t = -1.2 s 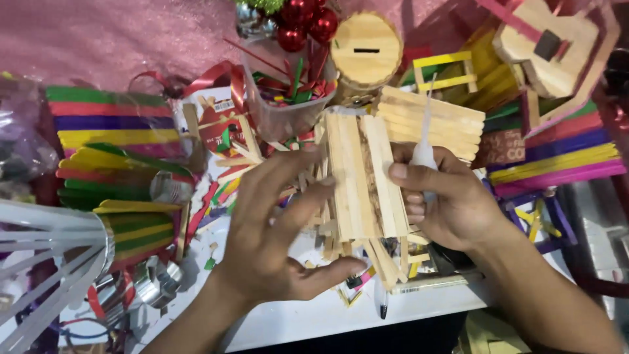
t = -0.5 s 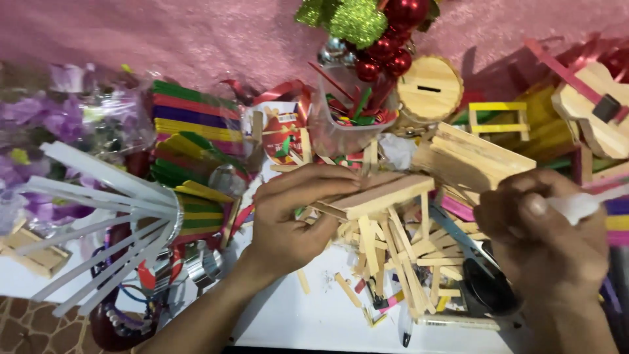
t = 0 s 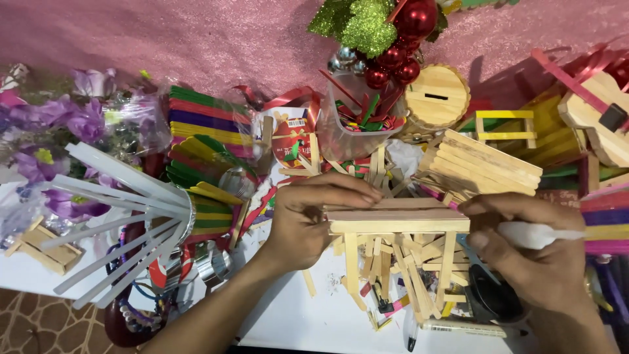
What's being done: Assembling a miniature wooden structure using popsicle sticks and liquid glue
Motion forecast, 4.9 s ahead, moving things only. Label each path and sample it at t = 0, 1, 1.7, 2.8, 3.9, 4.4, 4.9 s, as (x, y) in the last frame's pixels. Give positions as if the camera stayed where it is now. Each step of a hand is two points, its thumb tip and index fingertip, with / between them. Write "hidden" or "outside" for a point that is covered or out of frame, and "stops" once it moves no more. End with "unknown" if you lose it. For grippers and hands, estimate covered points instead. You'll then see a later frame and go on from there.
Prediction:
miniature popsicle-stick bench structure: (395, 222) (387, 199) (372, 192) (381, 192) (382, 186) (360, 170) (367, 183)
small white glue bottle with long nozzle: (529, 235) (534, 214) (508, 326) (577, 322) (566, 328) (566, 328) hidden
left hand: (355, 227)/(368, 207) (348, 207)/(355, 177) (344, 205)/(355, 173) (350, 207)/(359, 171) (347, 201)/(362, 169) (331, 196)/(334, 164) (328, 206)/(339, 176)
right hand: (474, 245)/(473, 206) (501, 217)/(488, 188) outside/(498, 340) outside unknown

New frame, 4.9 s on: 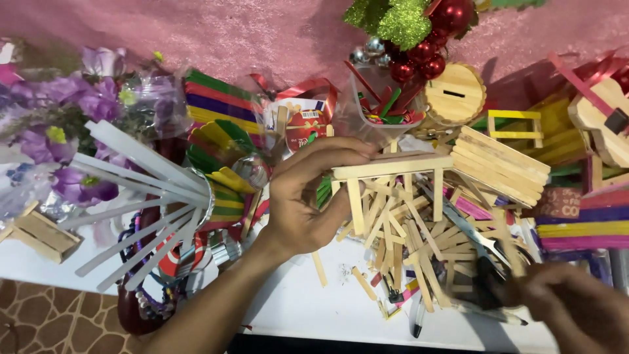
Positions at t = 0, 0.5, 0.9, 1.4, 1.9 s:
miniature popsicle-stick bench structure: (391, 170) (389, 164) (404, 170) (418, 184) (413, 168)
plain narrow wooden stick: (508, 244) (415, 195) (415, 207) (412, 220) (424, 217)
left hand: (350, 193)/(365, 163) (359, 203)/(370, 174) (369, 216)/(382, 187) (377, 225)/(397, 202) (361, 191)/(376, 172)
right hand: (525, 293)/(513, 294) (477, 205)/(468, 191) (460, 211)/(467, 190) (456, 220)/(458, 217) (485, 218)/(482, 200)

